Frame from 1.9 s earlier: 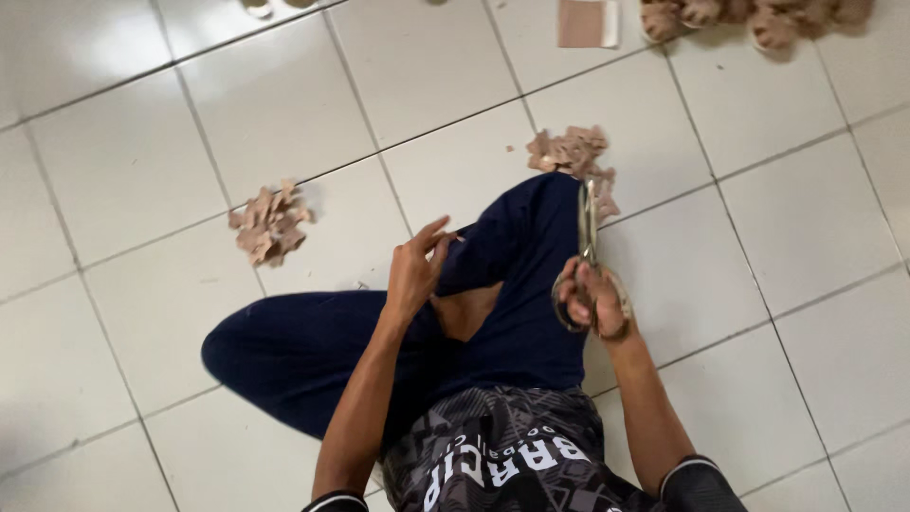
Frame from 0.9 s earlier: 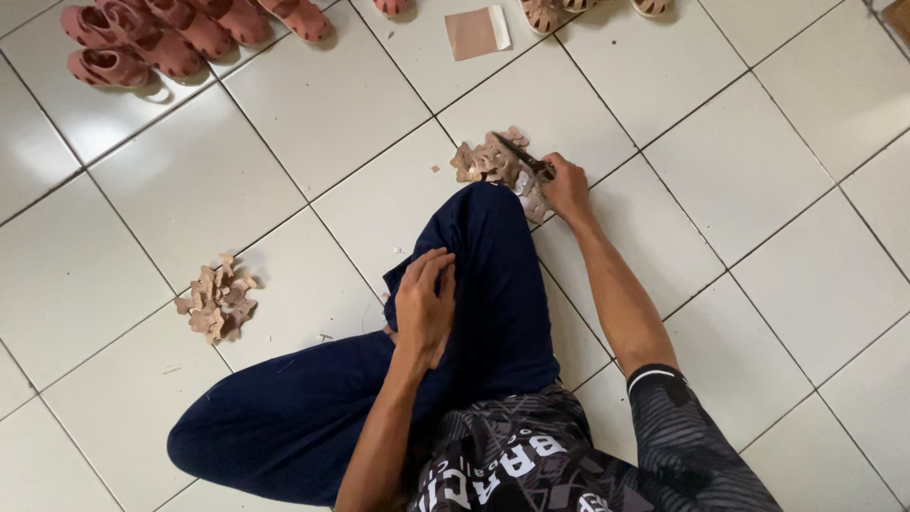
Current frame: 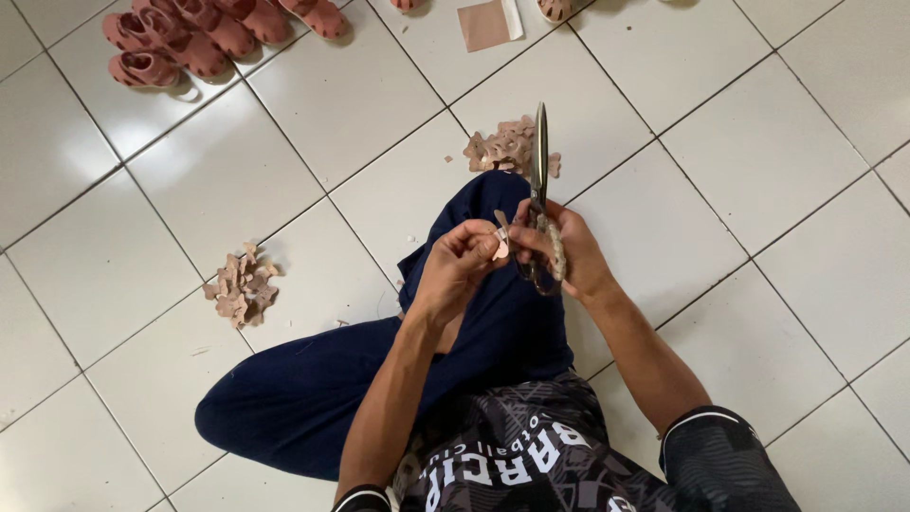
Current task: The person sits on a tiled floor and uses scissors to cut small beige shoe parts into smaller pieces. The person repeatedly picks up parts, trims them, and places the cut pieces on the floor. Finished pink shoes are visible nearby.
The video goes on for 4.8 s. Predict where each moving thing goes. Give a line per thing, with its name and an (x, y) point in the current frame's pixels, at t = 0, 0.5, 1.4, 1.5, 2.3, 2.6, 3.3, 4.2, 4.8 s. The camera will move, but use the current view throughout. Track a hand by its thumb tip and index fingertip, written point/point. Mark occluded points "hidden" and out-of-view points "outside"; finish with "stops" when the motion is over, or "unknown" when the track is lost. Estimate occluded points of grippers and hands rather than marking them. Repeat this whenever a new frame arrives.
large metal scissors: (539, 208) (547, 227) (549, 218) (553, 217) (521, 298) (523, 297) (559, 311) (536, 304) (533, 302)
beige bow-shaped shoe part: (502, 239) (503, 245) (503, 250) (495, 239) (466, 224) (477, 230) (509, 258) (272, 310) hidden
small beige bow-shaped piece: hidden hidden hidden hidden hidden hidden hidden (502, 246) (502, 266)
left hand: (492, 236)/(499, 231) (490, 248)/(491, 238) (493, 262)/(493, 245) (481, 249)/(484, 240) (456, 233)/(460, 230) (466, 239)/(469, 234) (506, 252)/(508, 251) (269, 311)/(254, 301) (504, 267)/(519, 241)
right hand: (511, 231)/(518, 221) (508, 246)/(522, 234) (515, 243)/(522, 228) (528, 237)/(527, 230) (512, 313)/(508, 314) (513, 312)/(512, 314) (552, 312)/(558, 339) (548, 281)/(527, 319) (541, 283)/(530, 321)

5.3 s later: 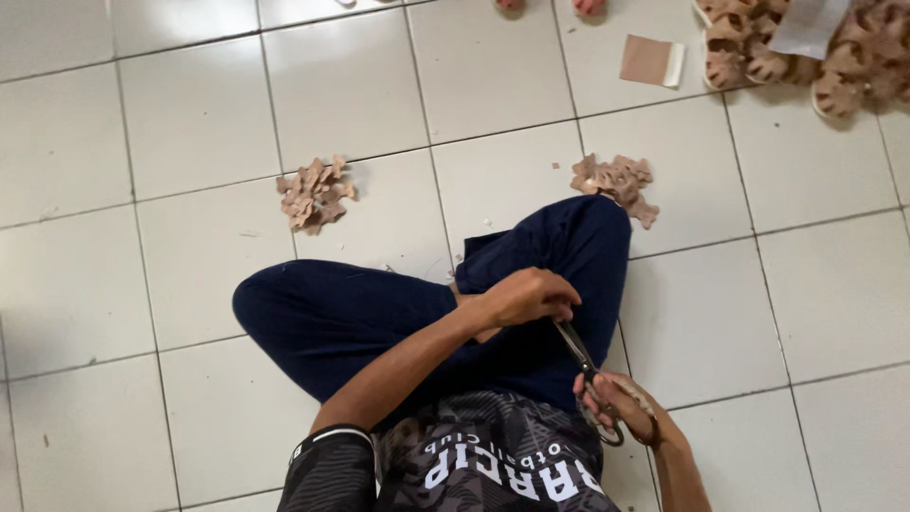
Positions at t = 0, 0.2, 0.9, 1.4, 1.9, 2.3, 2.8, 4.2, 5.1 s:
large metal scissors: (590, 373) (600, 362) (652, 285) (642, 277) (632, 293) (612, 329) (611, 332) (564, 270) (476, 311)
small beige bow-shaped piece: (563, 309) (556, 269) (593, 272) (582, 290) (575, 261) (580, 254) (584, 259) (509, 287) hidden
left hand: (566, 311)/(575, 301) (557, 252)/(557, 235) (596, 287)/(596, 274) (578, 298)/(579, 291) (576, 262)/(577, 267) (580, 257)/(584, 258) (584, 261)/(588, 263) (509, 279)/(504, 259) (425, 247)/(435, 246)
right hand: (598, 371)/(579, 393) (602, 379)/(588, 376) (606, 285)/(624, 279) (603, 296)/(607, 283) (603, 299)/(628, 281) (581, 342)/(614, 321) (582, 348)/(612, 325) (525, 285)/(536, 276) (482, 308)/(470, 335)

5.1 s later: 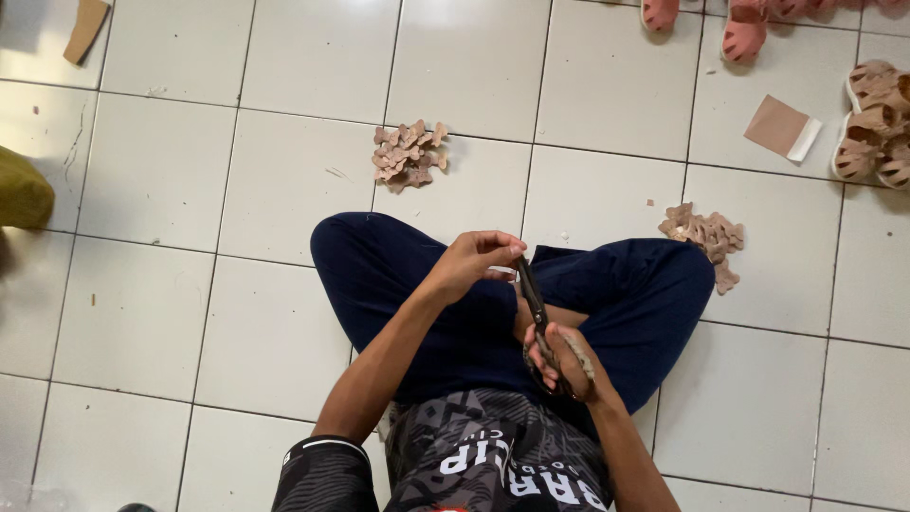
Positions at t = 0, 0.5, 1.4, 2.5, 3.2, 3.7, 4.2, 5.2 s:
large metal scissors: (540, 323) (545, 345) (763, 286) (670, 371) (660, 379) (660, 383) (647, 398) (629, 372)
beige bow-shaped shoe part: hidden hidden (743, 292) (689, 285) (681, 298) (684, 312) (648, 326) hidden
left hand: (515, 246)/(523, 248) (529, 269)/(532, 248) (533, 254)/(530, 244) (677, 281)/(673, 288) (673, 293)/(671, 297) (674, 307)/(670, 308) (645, 323)/(645, 324) (449, 179)/(441, 157)
right hand: (550, 323)/(526, 343) (553, 344)/(533, 367) (755, 290)/(773, 284) (650, 377)/(655, 368) (647, 393)/(638, 384) (648, 393)/(635, 392) (648, 397)/(618, 412) (645, 362)/(608, 375)

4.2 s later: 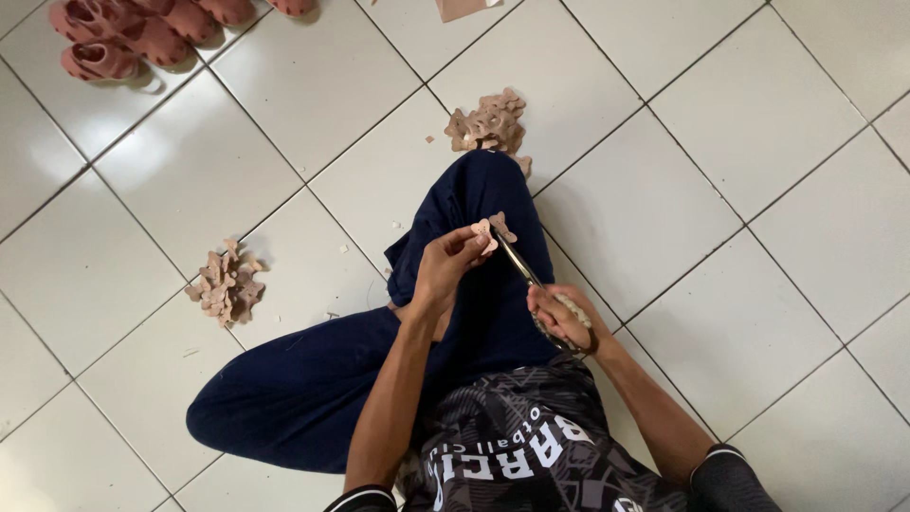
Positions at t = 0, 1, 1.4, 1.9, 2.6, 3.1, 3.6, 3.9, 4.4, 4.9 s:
large metal scissors: (539, 287) (525, 272) (532, 287) (546, 279) (492, 235) (493, 227) (483, 224) (480, 277) (486, 295) (492, 294)
small beige bow-shaped piece: hidden (492, 215) (476, 222) (453, 232) (454, 241) (458, 257) (450, 261) (412, 248) (421, 253) (422, 259)
left hand: (482, 238)/(488, 236) (248, 280)/(221, 272) (505, 251)/(517, 234) (441, 232)/(438, 220) (446, 262)/(443, 248) (445, 264)/(452, 265) (436, 270)/(437, 253) (401, 253)/(406, 243) (410, 255)/(410, 246) (413, 259)/(415, 253)
right hand: (534, 288)/(534, 315) (526, 255)/(517, 287) (529, 274)/(525, 301) (529, 305)/(534, 295) (457, 252)/(468, 237) (460, 261)/(469, 241) (457, 257)/(464, 239) (463, 301)/(469, 277) (478, 320)/(484, 314) (483, 314)/(500, 316)

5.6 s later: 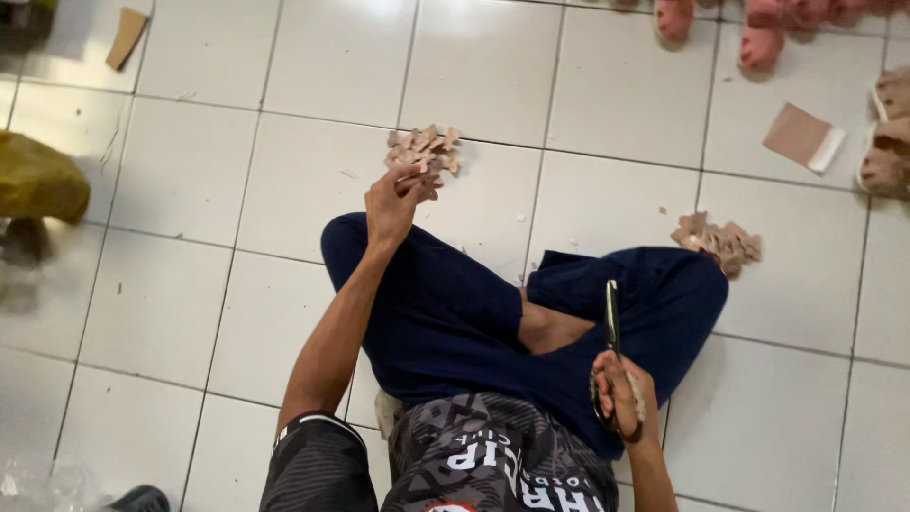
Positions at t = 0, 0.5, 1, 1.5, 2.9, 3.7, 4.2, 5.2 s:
large metal scissors: (614, 356) (569, 336) (554, 345) (615, 371) (785, 372) (667, 384) (762, 372) (782, 360)
beige bow-shaped shoe part: hidden hidden hidden hidden (718, 344) (694, 304) (712, 335) (707, 337)
left hand: (423, 178)/(419, 160) (502, 235)/(508, 223) (530, 274)/(533, 271) (533, 266)/(538, 257) (709, 334)/(714, 336) (683, 297)/(686, 291) (698, 334)/(694, 317) (690, 338)/(698, 314)
right hand: (610, 352)/(595, 368) (578, 329)/(553, 348) (573, 333)/(541, 357) (638, 369)/(593, 379) (737, 359)/(756, 357) (648, 398)/(646, 393) (716, 351)/(742, 353) (724, 349)/(739, 344)

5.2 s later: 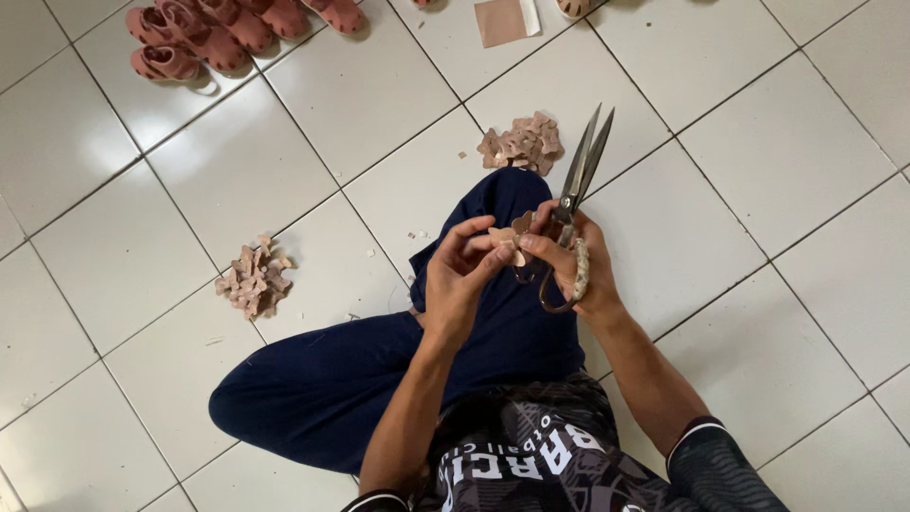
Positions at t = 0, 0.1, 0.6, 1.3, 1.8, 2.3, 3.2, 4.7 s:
large metal scissors: (567, 212) (564, 213) (542, 295) (562, 300) (538, 300) (540, 284) (565, 282) (551, 276)
beige bow-shaped shoe part: (512, 240) (508, 243) (497, 226) (522, 246) (407, 270) (217, 293) hidden hidden
small beige bow-shaped piece: hidden hidden hidden hidden (505, 236) (505, 236) (472, 224) (490, 214)
left hand: (501, 252)/(495, 229) (497, 252)/(497, 229) (483, 233)/(484, 225) (513, 245)/(513, 240) (405, 271)/(394, 266) (242, 289)/(204, 290) (467, 227)/(465, 223) (487, 220)/(493, 221)
right hand: (527, 239)/(537, 225) (522, 236)/(532, 232) (531, 317)/(535, 311) (548, 309)/(567, 332) (541, 295)/(533, 321) (539, 272)/(535, 300) (545, 305)/(550, 281) (525, 300)/(550, 270)

